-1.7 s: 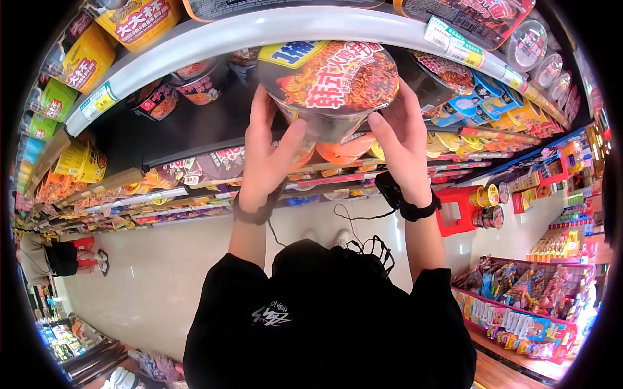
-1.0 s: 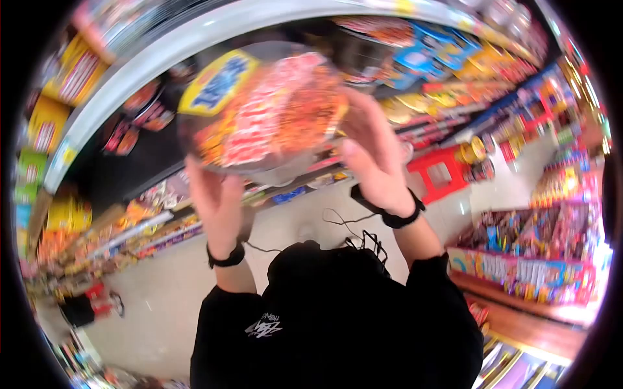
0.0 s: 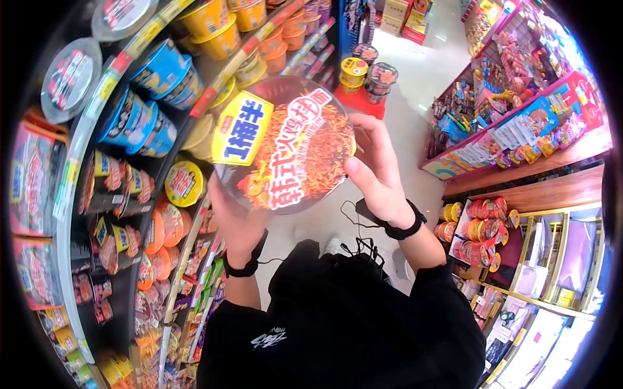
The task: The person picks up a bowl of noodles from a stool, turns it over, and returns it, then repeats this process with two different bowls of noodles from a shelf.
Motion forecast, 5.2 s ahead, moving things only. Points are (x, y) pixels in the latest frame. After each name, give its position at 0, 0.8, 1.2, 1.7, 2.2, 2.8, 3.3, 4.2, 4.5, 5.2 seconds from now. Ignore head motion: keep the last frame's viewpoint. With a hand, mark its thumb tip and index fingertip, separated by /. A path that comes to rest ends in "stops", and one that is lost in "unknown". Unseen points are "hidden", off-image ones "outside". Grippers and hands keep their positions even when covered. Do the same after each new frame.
large black noodle bowl with yellow and blue label: (283, 144) (399, 53) (439, 55) (454, 49) (437, 38) (416, 39) (399, 45) (395, 50) stops
left hand: (274, 198)/(224, 161) (381, 94)/(367, 60) (421, 86)/(412, 59) (443, 75)/(428, 53) (430, 61)/(417, 49) (414, 53)/(404, 52) (402, 52)/(394, 54) (400, 58)/(395, 59) (399, 61)/(396, 61) (401, 63)/(402, 64)
right hand: (342, 162)/(343, 121) (425, 90)/(432, 78) (455, 88)/(460, 79) (466, 73)/(468, 66) (451, 59)/(451, 52) (427, 54)/(424, 48) (409, 58)/(404, 52) (403, 62)/(399, 57) stops

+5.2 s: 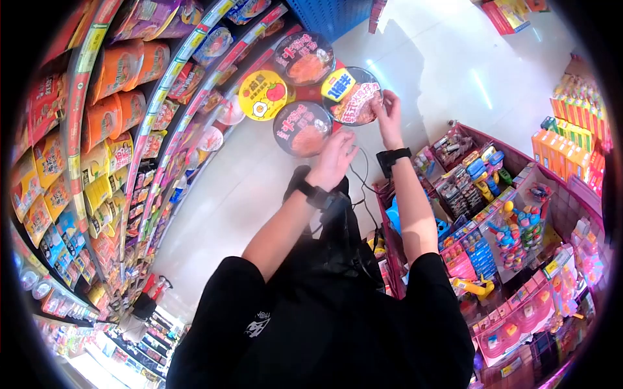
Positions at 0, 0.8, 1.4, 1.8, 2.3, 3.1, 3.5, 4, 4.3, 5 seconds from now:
large black noodle bowl with yellow and blue label: (351, 95) (332, 105) (332, 105) (332, 105) (332, 105) (332, 105) (332, 105) (332, 105) hidden hidden
yellow tomato and egg noodle bowl: (264, 95) (264, 95) (264, 95) (264, 96) (261, 96) (151, 167) (123, 242) (130, 296) (138, 315) (131, 317)
left hand: (346, 134)/(351, 131) (211, 98)/(216, 90) (221, 91)/(228, 80) (239, 85)/(247, 72) (238, 92)/(246, 77) (128, 180)/(136, 147) (133, 270)/(111, 237) (143, 306)/(132, 301) (149, 323)/(143, 320) (139, 325)/(137, 323)
right hand: (375, 102)/(385, 92) (335, 168)/(334, 157) (258, 165)/(261, 150) (257, 129)/(277, 118) (261, 115)/(275, 107) (167, 185)/(172, 160) (127, 251)/(120, 227) (128, 301)/(118, 289) (134, 320)/(128, 309) (128, 319)/(122, 309)

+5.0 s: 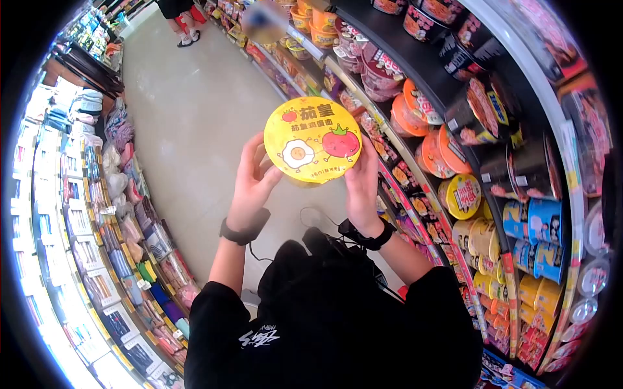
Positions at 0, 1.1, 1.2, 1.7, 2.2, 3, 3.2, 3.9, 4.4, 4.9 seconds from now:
yellow tomato and egg noodle bowl: (312, 141) (273, 2) outside outside outside outside outside stops
left hand: (282, 169)/(267, 132) (245, 12)/outside (252, 3)/outside outside outside outside outside outside outside/(324, 2) (377, 143)/(377, 150)
right hand: (346, 170)/(358, 135) (278, 4)/outside outside outside outside outside outside outside (335, 7)/(365, 5) (376, 219)/(391, 219)

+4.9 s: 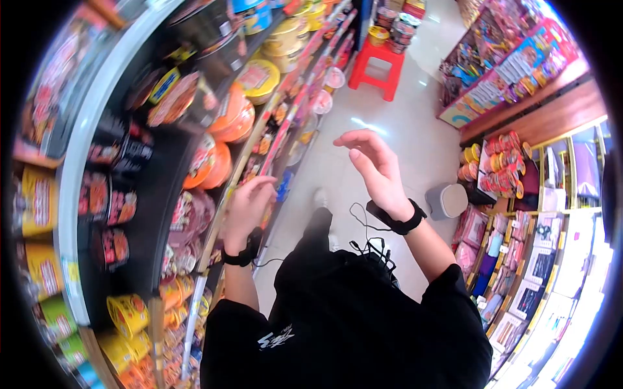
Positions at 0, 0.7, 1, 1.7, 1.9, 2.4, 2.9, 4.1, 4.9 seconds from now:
yellow tomato and egg noodle bowl: (378, 36) (378, 36) (378, 36) (378, 36) (378, 36) (378, 36) (373, 36) (364, 39) (373, 7)
left hand: (269, 186)/(275, 183) (346, 64)/(348, 66) (359, 41)/(361, 43) (369, 13)/(370, 16) (366, 18)/(367, 19) (371, 29)/(366, 29) (369, 28)/(365, 29) (364, 31)/(357, 28) outside/(360, 2)
right hand: (351, 152)/(343, 139) (426, 50)/(421, 45) (426, 36)/(423, 33) (404, 29)/(403, 27) (396, 31)/(396, 30) (381, 36)/(385, 39) (379, 37)/(383, 39) (378, 33)/(377, 35) (397, 1)/outside

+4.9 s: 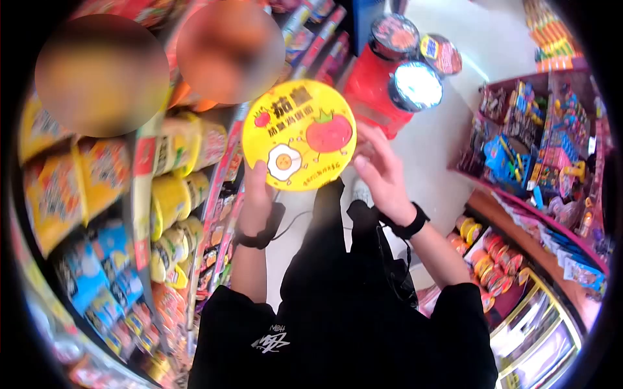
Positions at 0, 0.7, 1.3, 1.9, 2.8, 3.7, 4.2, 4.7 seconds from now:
yellow tomato and egg noodle bowl: (300, 135) (186, 319) (190, 350) (207, 387) outside (180, 386) (164, 381) (156, 374)
left hand: (250, 158)/(262, 133) (188, 359)/(167, 322) (214, 373)/(180, 359) outside outside outside outside/(169, 388) (168, 384)/(159, 381)
right hand: (352, 161)/(352, 123) (222, 338)/(189, 314) (215, 365)/(189, 354) outside/(200, 387) outside outside/(175, 387) outside/(161, 385) (162, 381)/(152, 378)

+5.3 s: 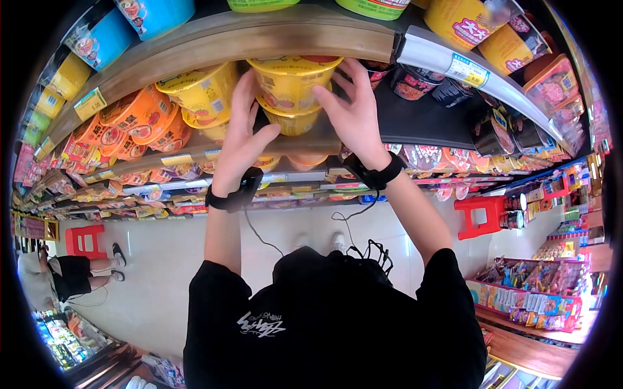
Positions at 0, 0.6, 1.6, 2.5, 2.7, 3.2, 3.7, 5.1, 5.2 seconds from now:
yellow tomato and egg noodle bowl: (294, 80) (294, 82) (287, 64) (287, 64) (287, 64) hidden hidden hidden hidden
left hand: (275, 128)/(254, 71) (274, 125)/(250, 71) (407, 197)/(412, 195) (515, 228)/(515, 230) (525, 221)/(525, 223) (533, 216)/(532, 219) (539, 218)/(538, 220) (519, 221)/(517, 217) (518, 221)/(517, 216)
right hand: (317, 91)/(341, 57) (312, 90)/(338, 55) (475, 212)/(487, 198) (525, 265)/(528, 263) (533, 261)/(535, 259) (539, 256)/(541, 255) (542, 252)/(543, 251) (522, 229)/(521, 228) (521, 229)/(520, 229)

